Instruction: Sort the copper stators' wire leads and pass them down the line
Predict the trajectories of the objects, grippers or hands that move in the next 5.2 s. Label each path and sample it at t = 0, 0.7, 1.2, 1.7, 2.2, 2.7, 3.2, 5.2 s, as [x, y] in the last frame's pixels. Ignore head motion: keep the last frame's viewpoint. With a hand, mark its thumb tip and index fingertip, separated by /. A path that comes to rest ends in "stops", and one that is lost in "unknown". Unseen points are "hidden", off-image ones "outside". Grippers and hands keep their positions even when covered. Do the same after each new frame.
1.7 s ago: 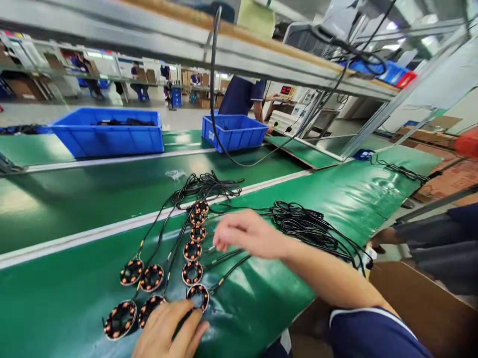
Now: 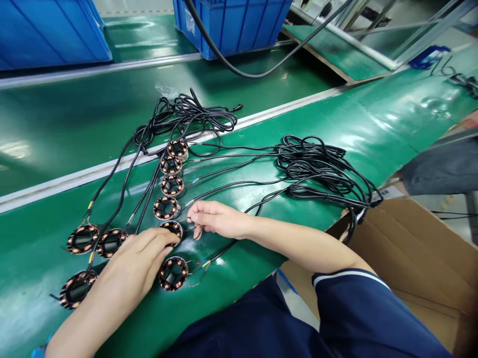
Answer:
copper stator with leads: [170, 233] [167, 243] [167, 243] [167, 243] [167, 243] [167, 243] [167, 243] [168, 250]
copper stator with leads: [167, 208] [169, 208] [168, 215] [166, 211] [166, 211] [166, 211] [166, 211] [164, 223]
copper stator with leads: [173, 186] [173, 186] [173, 186] [173, 189] [175, 195] [172, 200] stops
copper stator with leads: [172, 165] [172, 165] [172, 165] [172, 165] [172, 165] [173, 170] [176, 177] [173, 182]
left hand: [169, 250]/[178, 243] [170, 228]/[177, 215] [164, 235]/[180, 226] [170, 198]/[184, 188] [171, 201]/[187, 204] [177, 180]/[181, 173] [178, 172]/[183, 171] [196, 275]/[170, 235]
right hand: [188, 218]/[190, 221] [182, 208]/[184, 216] [191, 200]/[189, 208] [188, 176]/[191, 186] [195, 181]/[195, 186] [188, 164]/[190, 170] [200, 142]/[200, 149] [337, 188]/[330, 163]

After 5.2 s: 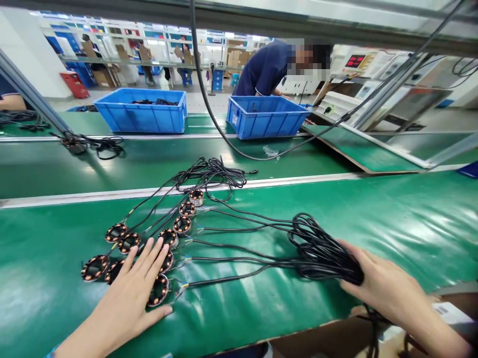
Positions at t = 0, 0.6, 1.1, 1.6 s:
copper stator with leads: [156, 290] [237, 259] hidden hidden
copper stator with leads: [163, 261] [242, 239] hidden hidden
copper stator with leads: [169, 239] [244, 222] hidden hidden
copper stator with leads: [182, 226] [248, 212] hidden hidden
copper stator with leads: [187, 211] [258, 202] hidden hidden
copper stator with leads: [196, 198] [260, 195] hidden hidden
bundle of black cables: [323, 251] outside outside [445, 219]
left hand: [173, 303]/[169, 249] [239, 265]/[251, 229] [307, 254]/[338, 212] [146, 255]/[132, 228]
right hand: [347, 274]/[337, 240] outside outside [246, 195]/[238, 172]

